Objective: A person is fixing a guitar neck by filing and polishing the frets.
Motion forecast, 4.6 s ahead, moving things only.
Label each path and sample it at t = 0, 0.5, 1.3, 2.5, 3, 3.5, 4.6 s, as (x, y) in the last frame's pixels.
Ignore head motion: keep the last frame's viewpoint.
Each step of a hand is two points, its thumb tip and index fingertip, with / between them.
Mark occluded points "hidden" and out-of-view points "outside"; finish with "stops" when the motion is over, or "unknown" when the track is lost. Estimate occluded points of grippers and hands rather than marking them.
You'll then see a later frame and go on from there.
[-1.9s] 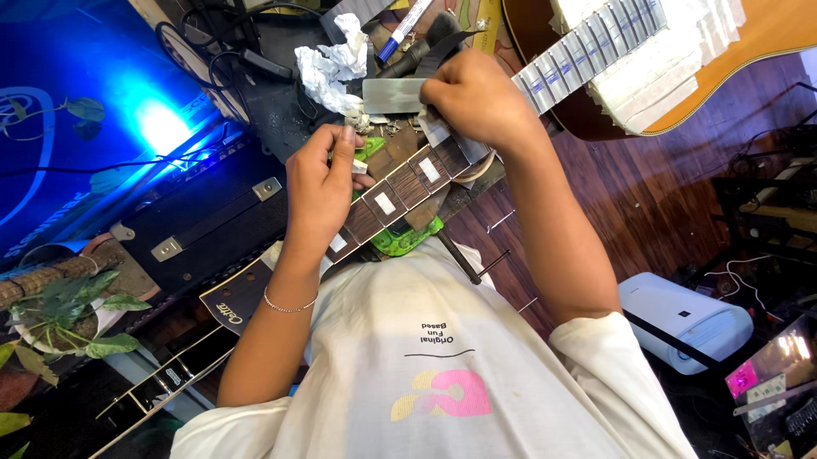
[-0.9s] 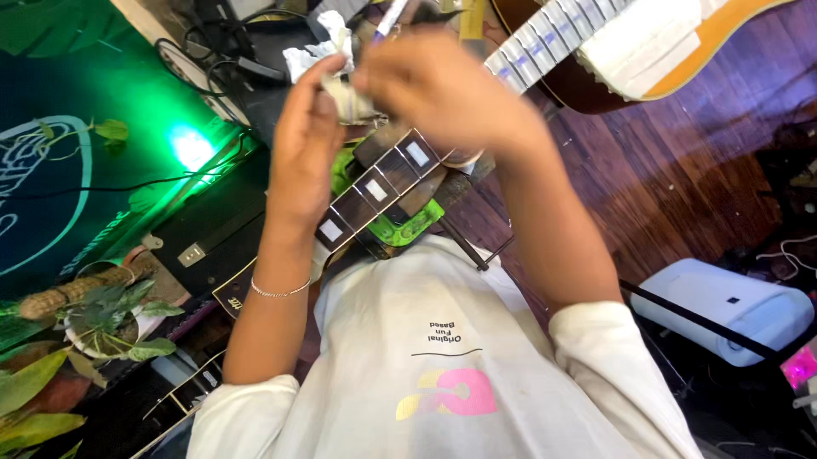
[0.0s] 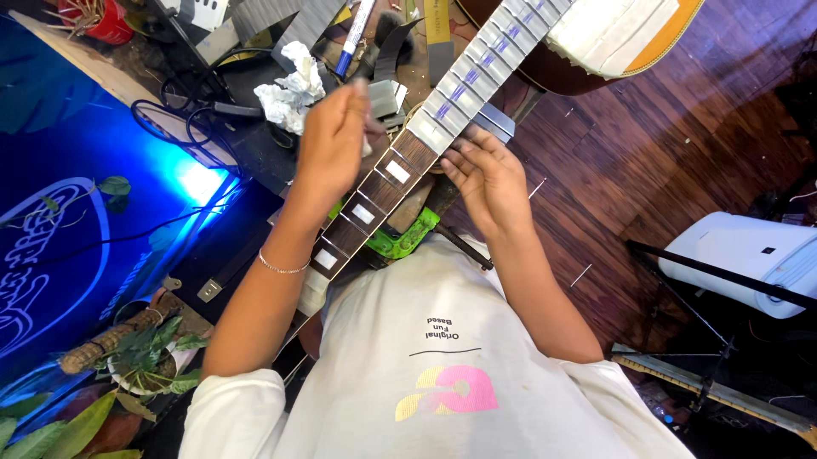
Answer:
crumpled masking tape wad: (366, 144) (377, 126) (386, 96) (399, 97) (428, 123) hidden (483, 199)
wide masking tape strip: (429, 131) (429, 131) (429, 131) (429, 132) (440, 139) (461, 154) hidden
left hand: (352, 77)/(367, 120) (387, 75)/(395, 100) (414, 111)/(400, 96) (411, 113)/(403, 97) (424, 137)/(431, 121) (496, 175)/(495, 191) (497, 170)/(492, 186)
right hand: (462, 147)/(469, 131) (468, 154)/(466, 135) (475, 162)/(477, 148) (473, 123)/(462, 115) (471, 151)/(469, 123) (487, 144)/(472, 121) (496, 136)/(474, 124)

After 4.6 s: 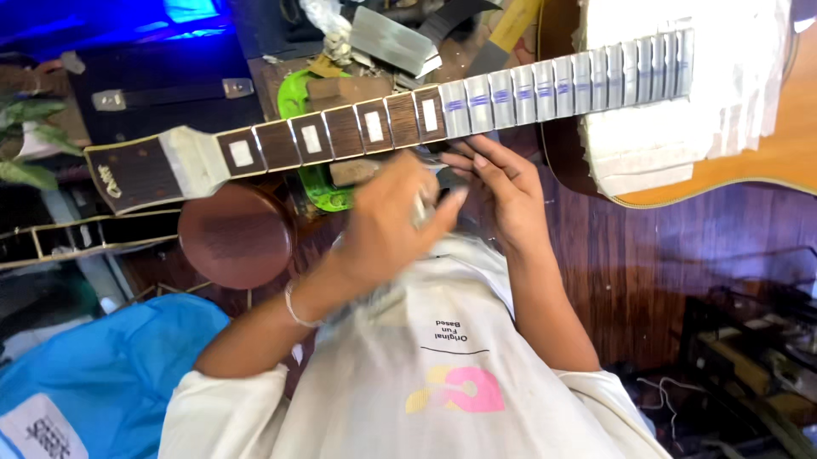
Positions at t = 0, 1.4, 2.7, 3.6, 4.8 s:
crumpled masking tape wad: (421, 207) (447, 55) hidden (442, 206) hidden
narrow masking tape strip: (444, 110) (449, 115) (461, 115) (446, 124) (454, 114)
left hand: (452, 191)/(438, 201) (453, 92)/(453, 82) (461, 108)/(461, 53) (458, 194)/(466, 189) (448, 136)/(444, 125)
right hand: (478, 164)/(467, 139) (495, 148)/(484, 144) (482, 137)/(479, 159) (460, 146)/(457, 143) (468, 148)/(467, 150)

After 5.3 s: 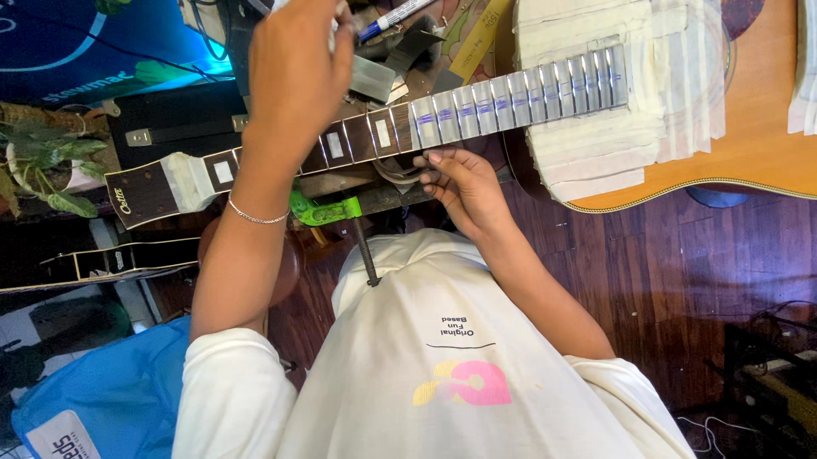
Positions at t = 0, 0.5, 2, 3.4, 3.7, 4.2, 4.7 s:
crumpled masking tape wad: (336, 31) (406, 205) (420, 191) (418, 190) (389, 184) (379, 166) (366, 144)
left hand: (349, 34)/(351, 43) (402, 194)/(414, 198) (415, 144)/(414, 162) (418, 154)/(418, 163) (409, 166)/(397, 158) (402, 130)/(408, 127) (385, 129)/(409, 122)
right hand: (432, 159)/(429, 157) (432, 160)/(429, 156) (452, 162)/(445, 152) (454, 151)/(448, 145) (450, 156)/(445, 151) (458, 155)/(451, 149) (442, 178)/(435, 166)

